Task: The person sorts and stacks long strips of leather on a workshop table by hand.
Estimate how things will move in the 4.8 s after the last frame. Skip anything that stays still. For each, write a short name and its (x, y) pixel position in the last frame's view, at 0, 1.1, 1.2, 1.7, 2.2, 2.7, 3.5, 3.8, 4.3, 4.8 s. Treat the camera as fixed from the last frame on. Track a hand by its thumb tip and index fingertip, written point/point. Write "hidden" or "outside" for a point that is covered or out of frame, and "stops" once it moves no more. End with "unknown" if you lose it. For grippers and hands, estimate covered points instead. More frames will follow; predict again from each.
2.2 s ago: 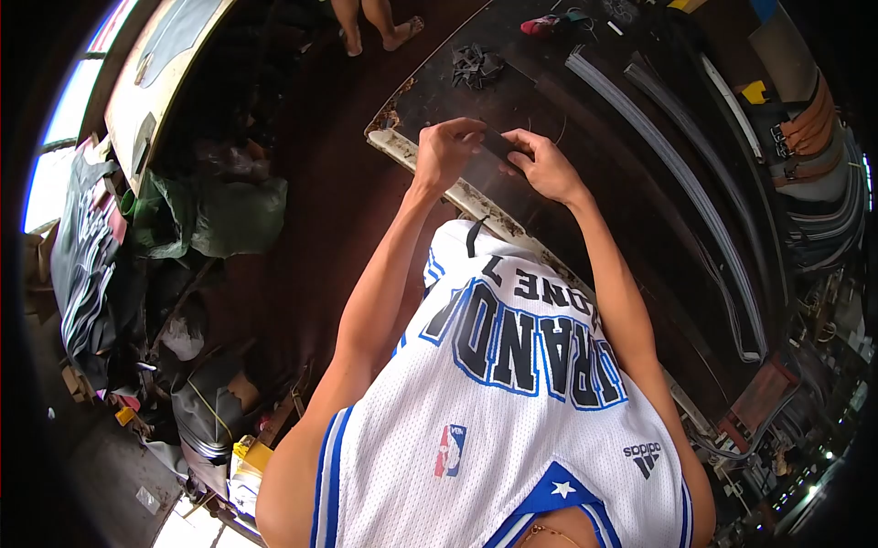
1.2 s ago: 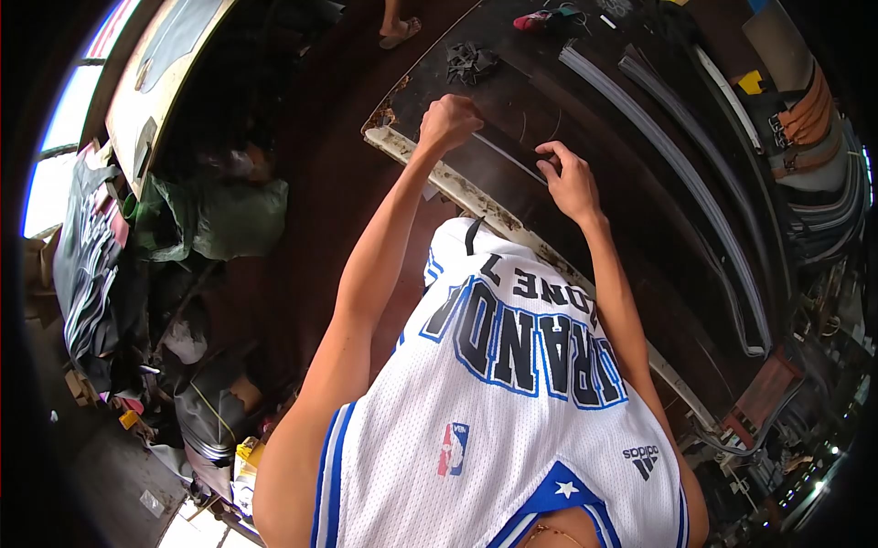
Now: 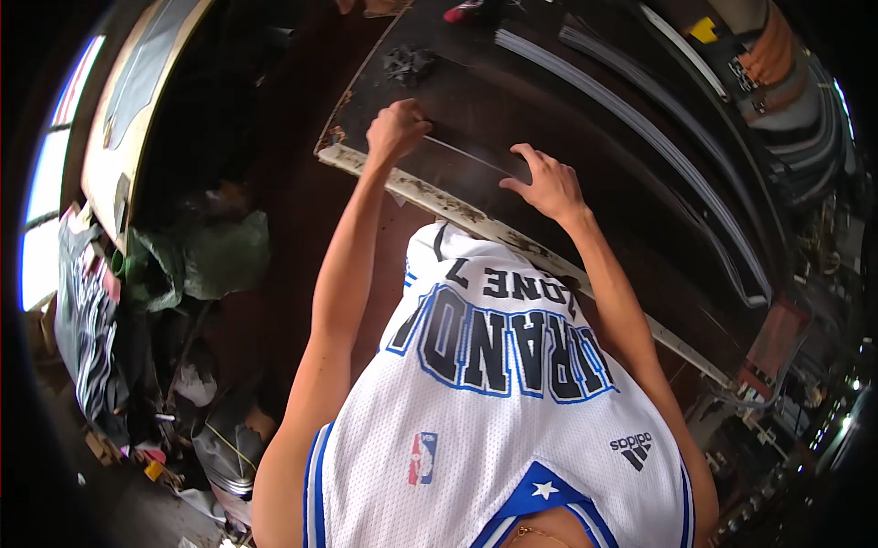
single long dark leather strip: (587, 226) (565, 226) (574, 222) (567, 236) (559, 250) (517, 228) (534, 215) (560, 232) stops
loose bundle of dark leather strips: (610, 151) (610, 151) (610, 151) (610, 151) (610, 151) (610, 151) (610, 151) (610, 151) (602, 168) (595, 166)
left hand: (427, 126)/(420, 119) (297, 110)/(293, 110) (289, 111)/(285, 111) (267, 122)/(264, 122) (260, 129)/(258, 128) (272, 125)/(269, 126) (362, 122)/(358, 118) (431, 85)/(436, 75) (462, 108)/(461, 103) (490, 104)/(489, 93)
right hand: (500, 182)/(517, 150) (640, 276)/(653, 246) (651, 286)/(667, 257) (693, 333)/(711, 301) (703, 351)/(722, 324) (649, 293)/(661, 260) (625, 262)/(639, 232) (591, 169)/(593, 163) (549, 143)/(553, 133) (569, 157)/(573, 152)

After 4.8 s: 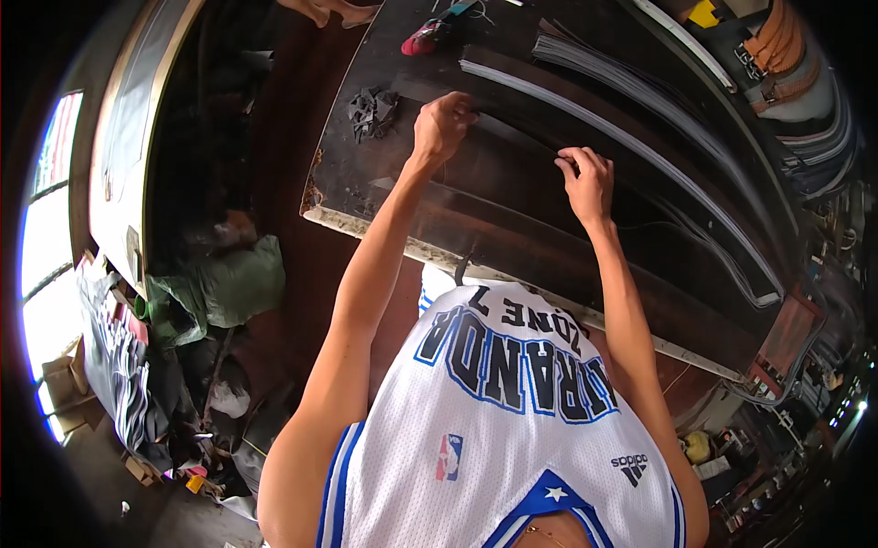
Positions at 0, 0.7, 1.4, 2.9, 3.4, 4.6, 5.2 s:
loose bundle of dark leather strips: (590, 164) (595, 169) (597, 173) stops
left hand: (472, 115)/(470, 103) (469, 127)/(465, 122) (481, 119)/(479, 110) (497, 126)/(491, 117) (489, 129)/(486, 119) (491, 125)/(487, 107) (486, 134)/(494, 117)
right hand: (560, 160)/(563, 156) (560, 164)/(565, 149) (569, 170)/(575, 162) (583, 178)/(589, 167) (578, 175)/(585, 159) (578, 170)/(581, 150) (578, 173)/(578, 153)

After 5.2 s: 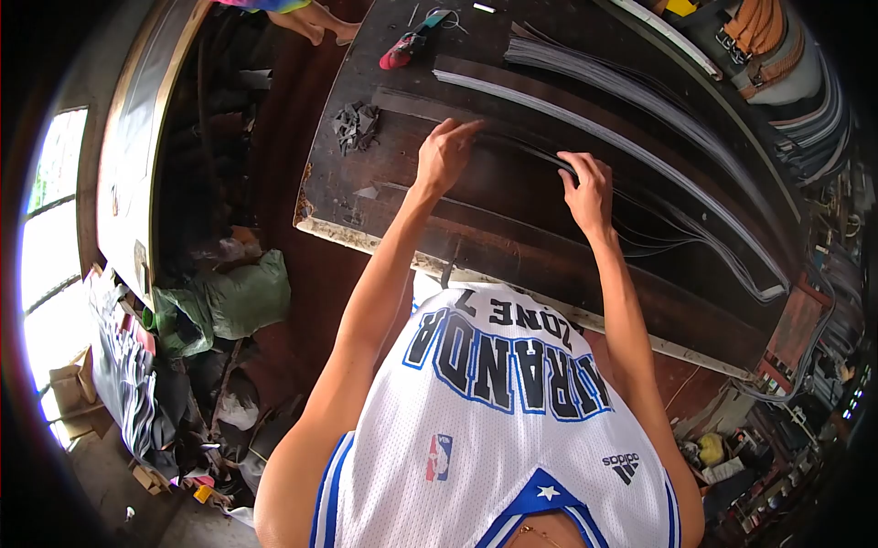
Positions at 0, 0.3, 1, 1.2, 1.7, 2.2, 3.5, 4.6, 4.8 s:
loose bundle of dark leather strips: (587, 167) (582, 166) (575, 166) (576, 170) (581, 171) (577, 180) (560, 172) (568, 190) (569, 188)
left hand: (470, 139)/(476, 121) (466, 140)/(482, 126) (421, 114)/(415, 97) (422, 117)/(419, 99) (422, 122)/(419, 110) (420, 136)/(425, 125) (381, 114)/(382, 97) (392, 130)/(397, 111) (394, 126)/(398, 103)
right hand: (563, 171)/(561, 151) (562, 174)/(555, 155) (517, 148)/(516, 125) (518, 150)/(518, 126) (520, 152)/(519, 132) (517, 163)/(516, 154) (476, 140)/(474, 118) (492, 159)/(495, 146) (491, 154)/(495, 135)

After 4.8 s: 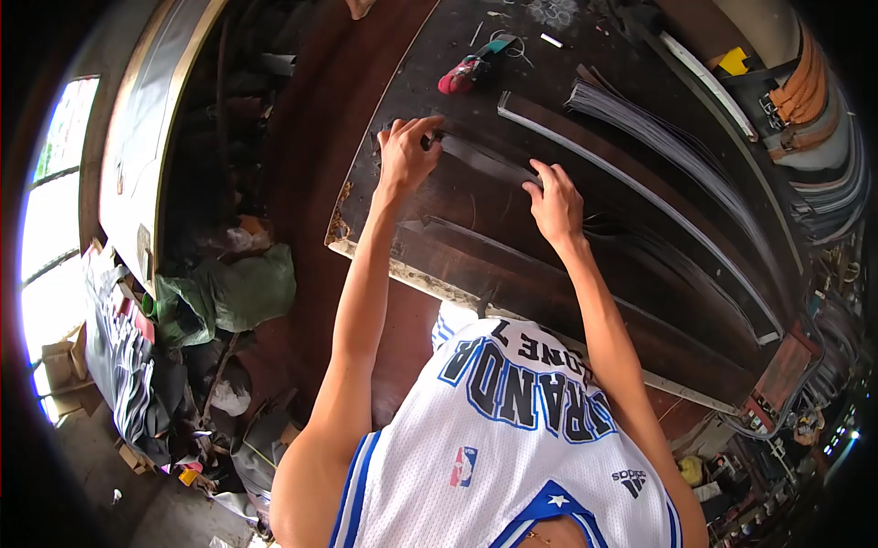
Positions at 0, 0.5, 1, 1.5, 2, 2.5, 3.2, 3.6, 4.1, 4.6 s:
loose bundle of dark leather strips: (597, 225) (597, 223) (597, 224) (600, 227) (598, 235) (597, 223) (595, 220) (594, 211) (597, 213) (615, 238)
left hand: (434, 144)/(441, 120) (438, 141)/(446, 119) (439, 141)/(445, 120) (438, 141)/(444, 122) (429, 147)/(434, 128) (433, 141)/(443, 119) (427, 148)/(433, 131) (426, 137)/(433, 115) (427, 139)/(432, 119) (465, 147)/(483, 128)
right hand: (527, 183)/(533, 166) (527, 183)/(536, 160) (532, 184)/(539, 160) (532, 184)/(538, 163) (523, 188)/(528, 174) (526, 182)/(533, 159) (522, 184)/(529, 172) (521, 176)/(528, 157) (524, 180)/(530, 168) (552, 187)/(553, 165)

